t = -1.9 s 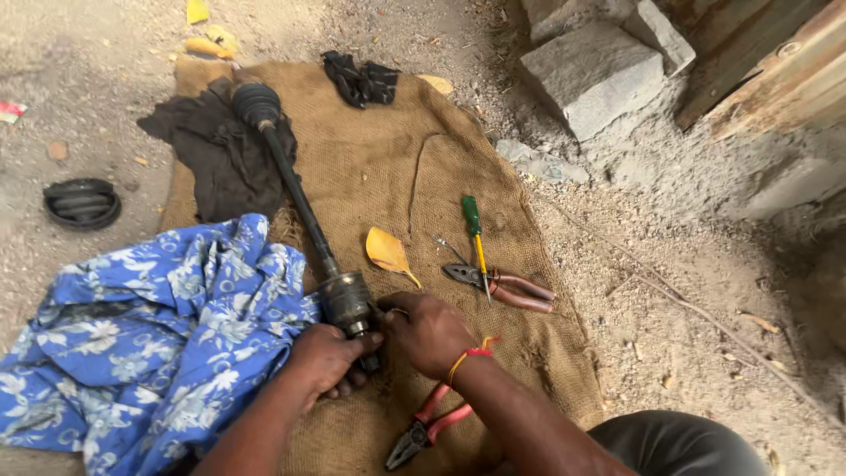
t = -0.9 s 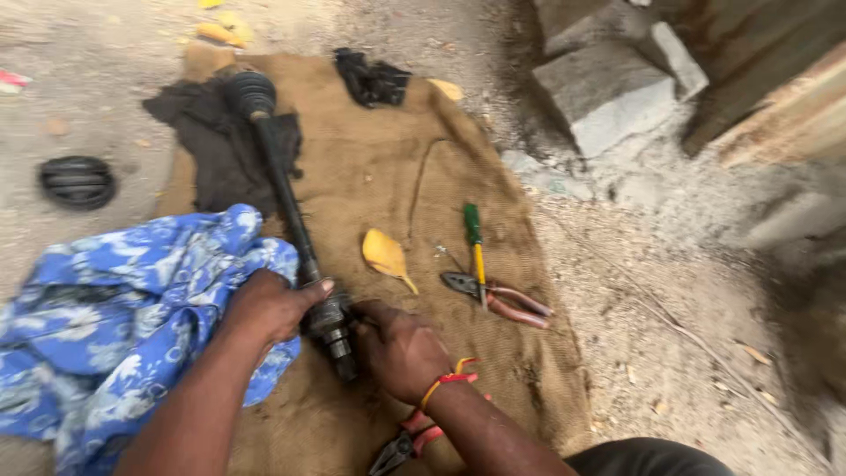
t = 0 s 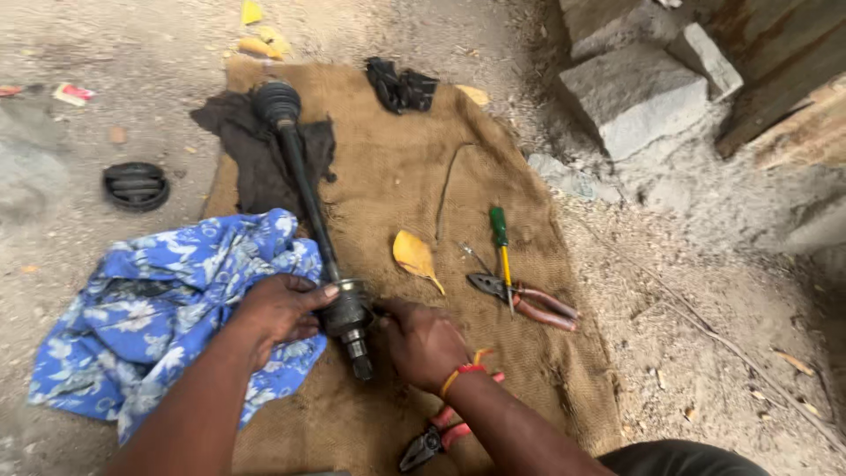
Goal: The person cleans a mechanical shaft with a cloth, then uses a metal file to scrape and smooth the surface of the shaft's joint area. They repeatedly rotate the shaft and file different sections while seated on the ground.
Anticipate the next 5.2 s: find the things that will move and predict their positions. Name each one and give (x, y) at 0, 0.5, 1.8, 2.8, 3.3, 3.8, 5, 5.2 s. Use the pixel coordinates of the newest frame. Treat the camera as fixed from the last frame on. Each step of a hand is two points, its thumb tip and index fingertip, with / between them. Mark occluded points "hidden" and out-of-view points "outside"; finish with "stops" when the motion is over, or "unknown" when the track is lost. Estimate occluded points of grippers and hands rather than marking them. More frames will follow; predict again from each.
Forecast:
left hand: (336, 290)/(322, 299) (332, 286)/(320, 292) (327, 285)/(322, 295) (336, 282)/(327, 294) (335, 285)/(325, 297) (361, 285)/(310, 318) (369, 264)/(335, 318) (365, 265)/(332, 319)
right hand: (385, 322)/(380, 306) (383, 320)/(378, 302) (374, 320)/(372, 302) (355, 326)/(355, 301) (385, 316)/(387, 298) (360, 345)/(366, 343) (371, 346)/(393, 327) (373, 351)/(393, 320)

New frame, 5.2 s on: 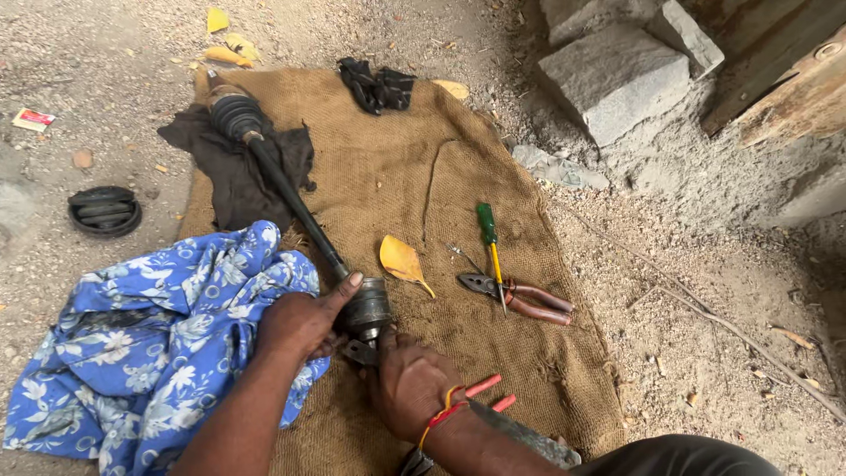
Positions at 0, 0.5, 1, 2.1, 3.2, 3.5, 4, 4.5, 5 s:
black CV axle shaft: (313, 231) (292, 222) (281, 227) (291, 235) (285, 233) (285, 232) (284, 231) stops
flat metal file: (473, 409) (449, 418) (463, 404) hidden hidden hidden (468, 392) (470, 386) (456, 394)
left hand: (357, 281)/(325, 339) (329, 283)/(323, 319) (328, 281)/(308, 329) (335, 283)/(314, 332) (335, 279)/(318, 328) (334, 279)/(320, 325) (344, 277)/(320, 331) (343, 274)/(321, 331) (341, 281)/(316, 330)
right hand: (369, 371)/(388, 337) (366, 391)/(364, 348) (357, 365)/(372, 328) (366, 328)/(368, 312) (372, 331)/(373, 316) (382, 322)/(387, 307) (360, 337)/(363, 314) (372, 324)/(377, 305) (349, 342)/(349, 324)

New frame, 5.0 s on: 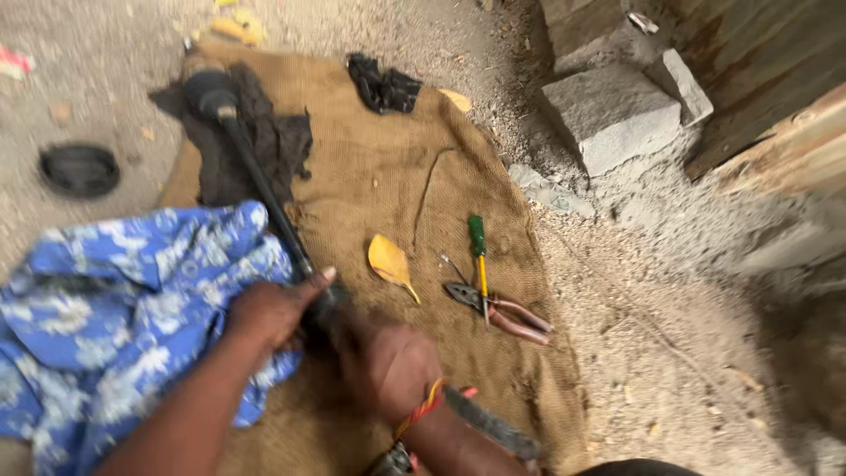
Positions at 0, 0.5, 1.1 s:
flat metal file: (449, 397) (447, 357) (445, 360)
right hand: (343, 340)/(343, 322) (360, 314)/(367, 293) (380, 311)/(384, 287)

